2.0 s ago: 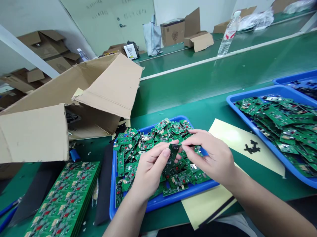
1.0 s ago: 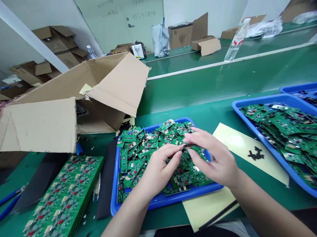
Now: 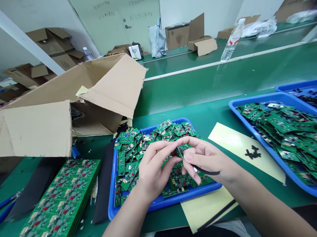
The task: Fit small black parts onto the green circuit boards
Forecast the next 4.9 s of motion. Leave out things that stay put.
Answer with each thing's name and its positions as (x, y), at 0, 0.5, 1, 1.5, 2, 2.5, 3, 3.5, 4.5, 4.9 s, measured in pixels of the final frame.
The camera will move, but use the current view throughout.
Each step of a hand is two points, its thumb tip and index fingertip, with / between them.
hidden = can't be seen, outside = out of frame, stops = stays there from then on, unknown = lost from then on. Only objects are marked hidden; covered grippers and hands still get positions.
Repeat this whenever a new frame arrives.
small green circuit board: (180, 152) (178, 151) (177, 151) (170, 147) (172, 151) (170, 155) (168, 150) hidden hidden hidden
small green circuit board: hidden hidden hidden hidden hidden hidden hidden hidden (167, 127) (176, 136)
black foam strip: (204, 171) hidden hidden hidden (187, 156) hidden hidden hidden hidden (185, 131)
left hand: (177, 157)/(182, 143) (178, 158)/(182, 142) (174, 153)/(180, 147) (166, 150)/(170, 142) (168, 150)/(168, 142) (165, 148)/(166, 146) (161, 144)/(164, 142) (166, 136)/(168, 133) (161, 128)/(161, 128) (168, 147)/(173, 146)
right hand: (182, 157)/(175, 149) (179, 152)/(181, 154) (180, 150)/(177, 156) (192, 137)/(192, 140) (178, 160)/(186, 158) (176, 162)/(180, 165) (172, 154)/(177, 149) (233, 114)/(233, 112) (191, 129)/(188, 126) (183, 137)/(183, 131)

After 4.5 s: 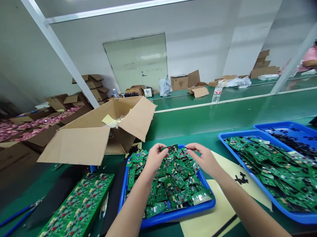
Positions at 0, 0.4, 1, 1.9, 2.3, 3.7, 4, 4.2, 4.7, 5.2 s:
small green circuit board: (172, 149) (179, 155) (175, 157) (178, 176) (177, 180) (181, 176) (183, 175) (184, 175) stops
black foam strip: hidden (185, 152) (189, 157) hidden hidden (195, 164) (197, 165) (196, 165) (193, 168) (193, 168)
left hand: (168, 149)/(168, 149) (172, 162)/(176, 162) (171, 156)/(167, 147) (181, 164)/(182, 164) (184, 167)/(184, 171) (182, 167)/(183, 163) (181, 166)/(181, 160) (181, 165)/(182, 161) (181, 168)/(184, 160) (181, 166)/(186, 160)
right hand: (188, 150)/(187, 149) (183, 156)/(184, 153) (188, 154)/(186, 154) (184, 165)/(178, 162) (190, 165)/(182, 166) (189, 162)/(186, 164) (192, 161)/(188, 164) (190, 162)/(187, 165) (187, 165)/(185, 168) (187, 164)/(185, 165)

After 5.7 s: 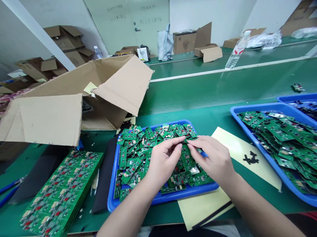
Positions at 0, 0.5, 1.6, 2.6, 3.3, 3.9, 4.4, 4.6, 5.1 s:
small green circuit board: (187, 157) (187, 155) (185, 147) (187, 153) (187, 150) (182, 146) (187, 147) stops
black foam strip: hidden hidden (195, 133) (198, 142) (200, 144) hidden hidden hidden hidden
left hand: (181, 145)/(187, 138) (183, 148)/(188, 138) (185, 150)/(187, 137) (188, 156)/(190, 146) (189, 154)/(190, 142) (176, 142)/(178, 138) (180, 147)/(188, 145) (180, 146)/(188, 144) (185, 148)/(186, 144)
right hand: (191, 145)/(188, 146) (191, 144)/(188, 144) (187, 145)/(186, 146) (192, 151)/(193, 153) (194, 150)/(193, 154) (197, 154)/(188, 144) (188, 156)/(186, 150) (189, 155)/(187, 152) (191, 153)/(188, 151)

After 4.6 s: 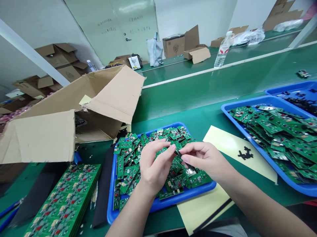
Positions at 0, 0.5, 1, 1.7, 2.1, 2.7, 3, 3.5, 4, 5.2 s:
small green circuit board: (177, 152) (178, 152) (179, 154) (174, 152) (180, 155) (184, 158) (186, 158) (186, 176) (190, 164) (177, 151)
left hand: (172, 151)/(177, 149) (176, 153)/(176, 149) (180, 156)/(178, 153) (178, 157)/(173, 152) (187, 166)/(179, 152) (188, 169)/(186, 154) (189, 171)/(188, 156) (194, 180)/(193, 173) (195, 179)/(191, 165) (175, 154)/(174, 148)
right hand: (180, 160)/(178, 156) (180, 157)/(179, 156) (181, 157)/(179, 155) (181, 156)/(176, 154) (187, 152)/(183, 154) (190, 151)/(185, 151) (192, 152)/(187, 153) (198, 163)/(186, 165) (204, 150)/(194, 142) (185, 166)/(181, 152)

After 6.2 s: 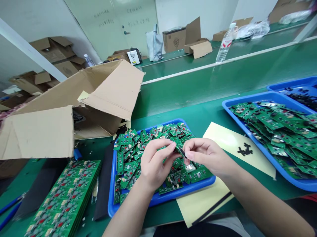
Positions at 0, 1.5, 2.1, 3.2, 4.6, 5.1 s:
small green circuit board: (180, 149) (181, 155) (181, 164) (190, 142) hidden hidden
black foam strip: (212, 208) (212, 208) (212, 208) (212, 208) (223, 204) (222, 210)
yellow backing sheet: (204, 197) (204, 197) (204, 197) (204, 197) (217, 195) (217, 204)
left hand: (178, 152)/(177, 149) (186, 159)/(181, 149) (187, 154)/(181, 152) (181, 145)/(184, 147) outside/(196, 230) (198, 222)/(195, 228)
right hand: (182, 155)/(187, 159) (186, 149)/(186, 155) (185, 147)/(178, 147) (193, 126)/(191, 129) (205, 220)/(198, 222) (200, 226)/(198, 233)

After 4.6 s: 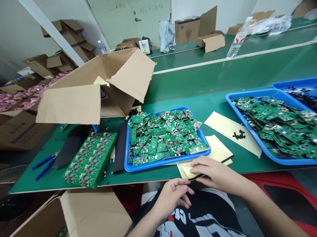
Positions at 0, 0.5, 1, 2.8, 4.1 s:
black foam strip: (212, 168) (210, 171) (198, 177) (283, 176) (205, 107)
left hand: (191, 186)/(189, 185) (191, 174)/(189, 183) (190, 176)/(185, 184) (207, 177)/(207, 163) (176, 133)/(174, 125)
right hand: (196, 178)/(191, 178) (193, 180)/(190, 184) (199, 177)/(200, 181) (308, 158)/(298, 160) (193, 98)/(191, 92)

